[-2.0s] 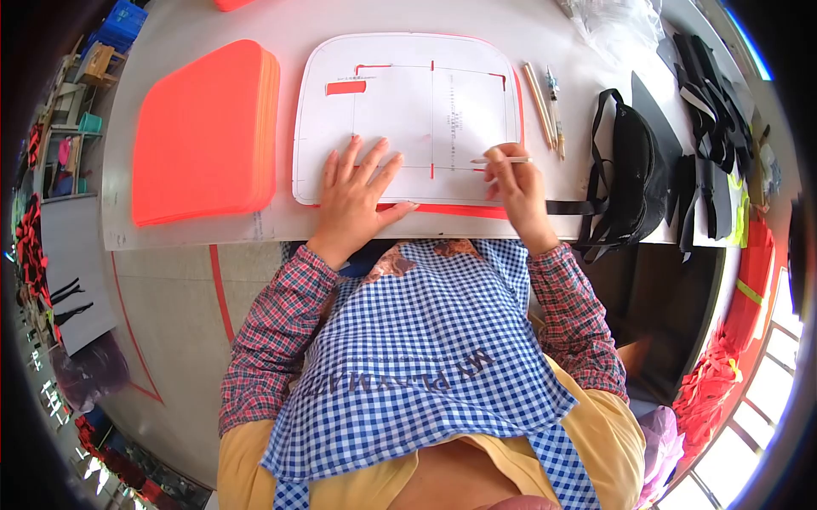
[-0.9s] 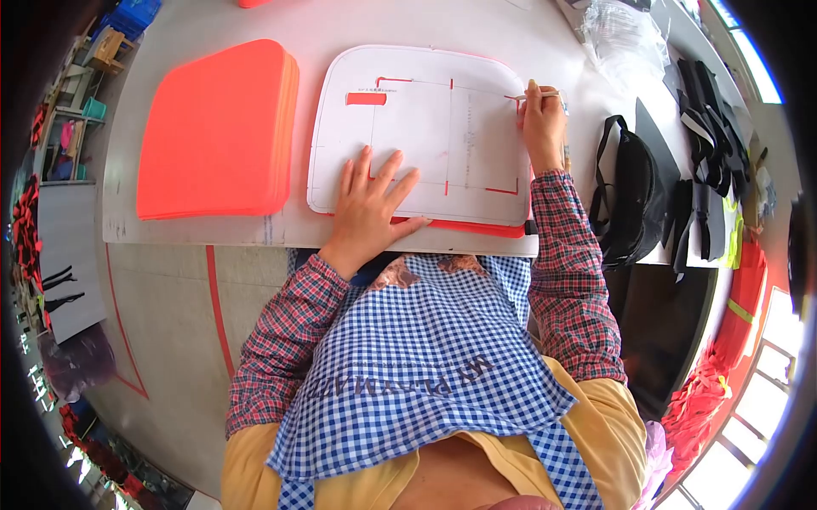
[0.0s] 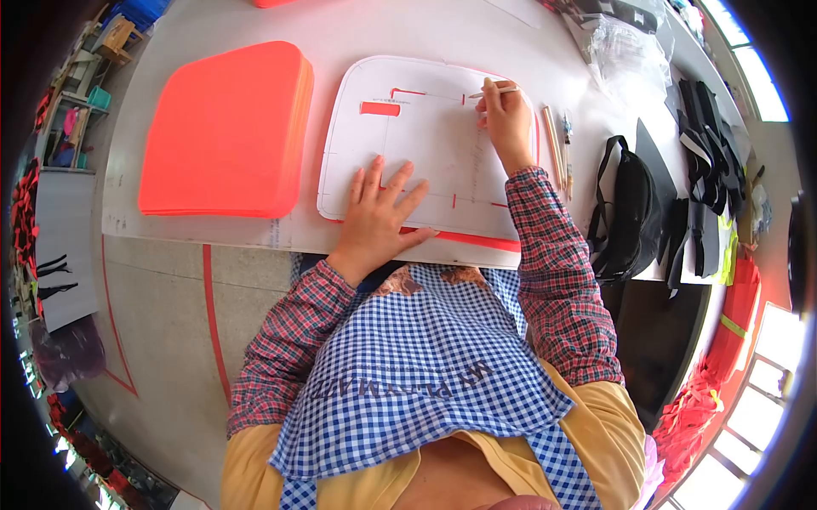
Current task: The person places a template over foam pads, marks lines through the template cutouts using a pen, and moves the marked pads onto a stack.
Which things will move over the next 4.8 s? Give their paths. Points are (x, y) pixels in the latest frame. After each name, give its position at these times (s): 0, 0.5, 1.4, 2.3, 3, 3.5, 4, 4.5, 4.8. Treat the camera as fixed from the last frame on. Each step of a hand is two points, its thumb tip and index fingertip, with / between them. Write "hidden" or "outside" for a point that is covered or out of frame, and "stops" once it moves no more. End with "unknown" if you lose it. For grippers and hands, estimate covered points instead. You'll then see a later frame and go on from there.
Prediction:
thin white marking pen: (494, 92) (476, 87) (407, 70) (423, 77) (416, 90) (410, 72) (386, 85) (373, 96) (399, 98)
right hand: (486, 80)/(484, 95) (467, 74)/(463, 90) (392, 68)/(401, 77) (406, 72)/(413, 85) (401, 85)/(408, 96) (392, 69)/(402, 80) (367, 84)/(377, 92) (356, 96)/(365, 99) (383, 92)/(385, 104)

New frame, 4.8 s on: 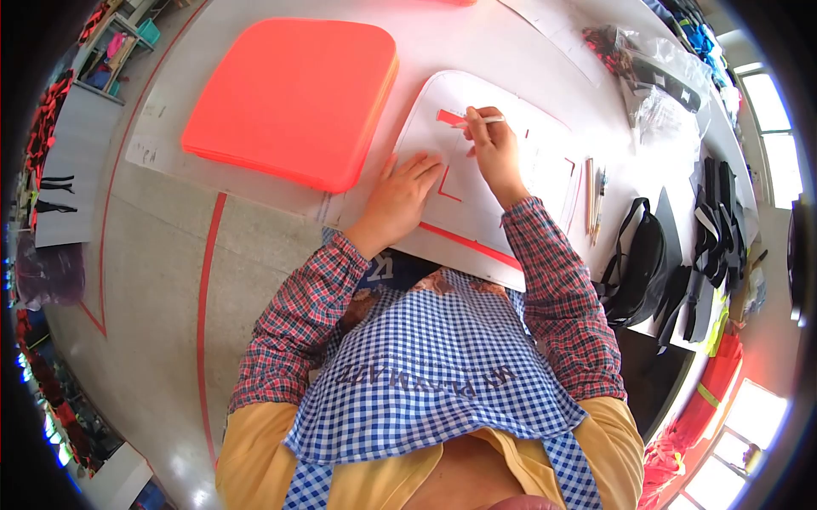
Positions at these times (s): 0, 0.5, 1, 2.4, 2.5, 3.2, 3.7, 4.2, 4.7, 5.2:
white template with cutouts: (472, 166) (472, 166) (472, 166) (516, 172) (538, 159) (629, 174) (663, 189) (661, 180) (658, 160) (635, 162)
thin white marking pen: (481, 120) (464, 180) (464, 187) (594, 215) (618, 223) (666, 262) (675, 279) (677, 281) (675, 274) (669, 268)
orange foam pad: hidden hidden hidden hidden (494, 190) (494, 177) (503, 173) (308, 38) (285, 92) (301, 96)
left hand: (424, 188)/(440, 166) (422, 188)/(440, 164) (425, 188)/(440, 165) (429, 196)/(442, 174) (441, 206)/(448, 186) (461, 228)/(468, 208) (468, 186)/(425, 153) (238, 78)/(232, 62) (217, 115)/(211, 104) (286, 118)/(269, 97)
right hand: (470, 111)/(466, 121) (450, 177)/(454, 179) (447, 186)/(453, 187) (580, 205)/(572, 204) (604, 205)/(597, 205) (663, 236)/(660, 223) (680, 252)/(671, 246) (682, 256)/(680, 243) (678, 247)/(677, 233) (671, 242)/(666, 232)

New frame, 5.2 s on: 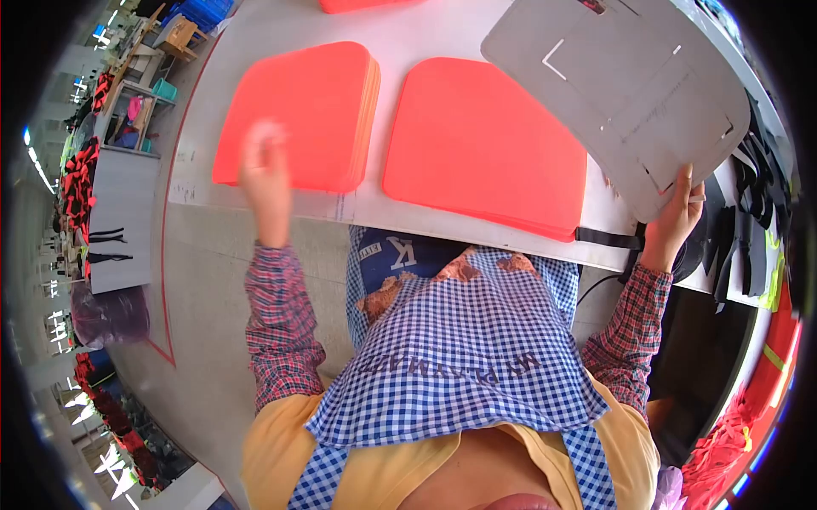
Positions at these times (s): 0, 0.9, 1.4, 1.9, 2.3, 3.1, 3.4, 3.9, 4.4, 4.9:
white template with cutouts: (622, 89) (528, 101) (498, 130) (492, 136) stops
thin white marking pen: (696, 199) (640, 173) (601, 159) (588, 171) stops
left hand: (282, 137)/(265, 124) (395, 176)/(382, 159) (448, 196)/(438, 161) (450, 208)/(442, 181) (447, 207)/(440, 182) (533, 270)/(533, 261) (527, 277)/(525, 269) (540, 271)/(542, 265) outside unknown
right hand: (689, 167)/(681, 158) (621, 153)/(613, 152) (581, 146)/(580, 157) (568, 164)/(586, 181) (565, 168)/(583, 183) stops

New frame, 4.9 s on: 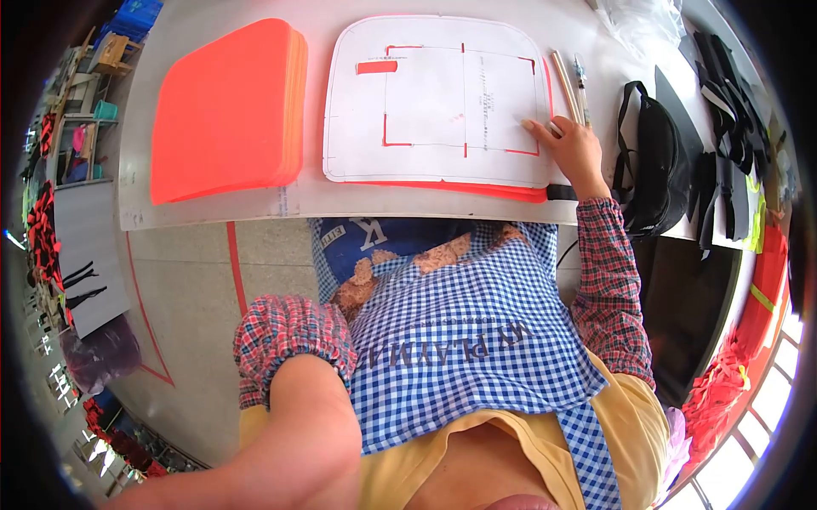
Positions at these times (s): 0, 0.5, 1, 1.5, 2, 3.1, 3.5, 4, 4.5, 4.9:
thin white marking pen: (555, 129) (555, 129) (554, 130) (554, 131) (555, 131) (564, 148) (563, 153) (521, 148) (490, 145) (559, 64)
right hand: (528, 123)/(552, 139) (526, 125)/(552, 136) (528, 126)/(552, 139) (528, 127)/(553, 140) (528, 127)/(554, 139) (555, 137)/(551, 149) (549, 143)/(550, 155) (513, 138)/(502, 144) (475, 141)/(480, 147) (555, 50)/(545, 61)

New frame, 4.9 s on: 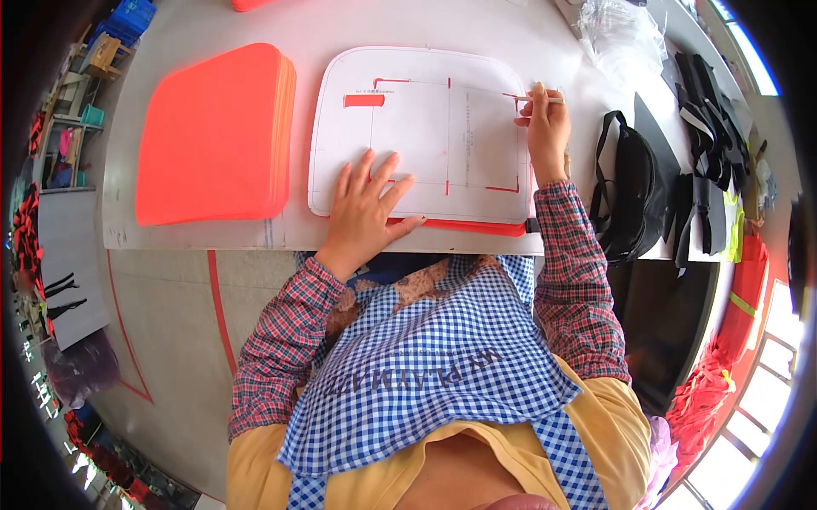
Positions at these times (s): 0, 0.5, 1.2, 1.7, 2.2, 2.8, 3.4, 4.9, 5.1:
thin white marking pen: (541, 99) (539, 93) (471, 71) (424, 64) (389, 61) (394, 54) (401, 71) (386, 83) (410, 138)
right hand: (539, 85)/(528, 95) (530, 81)/(527, 96) (460, 60)/(463, 76) (413, 52)/(412, 70) (371, 58)/(383, 69) (376, 55)/(388, 67) (383, 68)/(393, 82) (375, 76)/(376, 88) (401, 127)/(401, 139)

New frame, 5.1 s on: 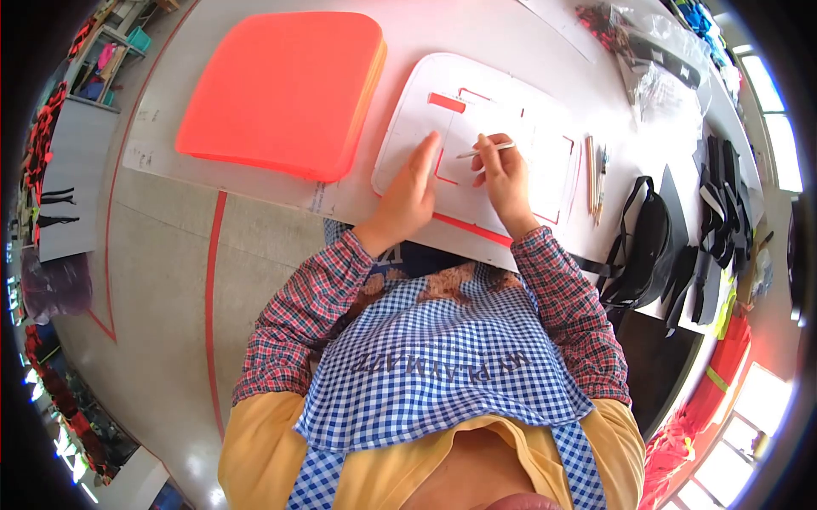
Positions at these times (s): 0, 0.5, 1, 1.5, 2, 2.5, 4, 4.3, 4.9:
white template with cutouts: (483, 136) (483, 136) (483, 136) (483, 136) (483, 136) (500, 160) (591, 130) (623, 127) (565, 109)
thin white marking pen: (485, 150) (460, 168) (460, 173) (473, 167) (583, 188) (596, 202) hidden hidden hidden
orange foam pad: hidden hidden hidden hidden hidden (502, 160) (492, 155) (497, 155) (321, 30)
left hand: (431, 182)/(437, 135) (422, 178)/(433, 130) (424, 177)/(436, 131) (430, 176)/(439, 135) outside outside (456, 208)/(468, 190) (458, 170)/(399, 130) (227, 74)/(219, 63)
right hand: (481, 138)/(475, 149) (448, 165)/(453, 165) (446, 171)/(451, 171) (459, 164)/(460, 171) (555, 188)/(587, 183) (582, 193)/(578, 196) (618, 198)/(602, 185) (631, 201)/(618, 191) (624, 198)/(608, 186)

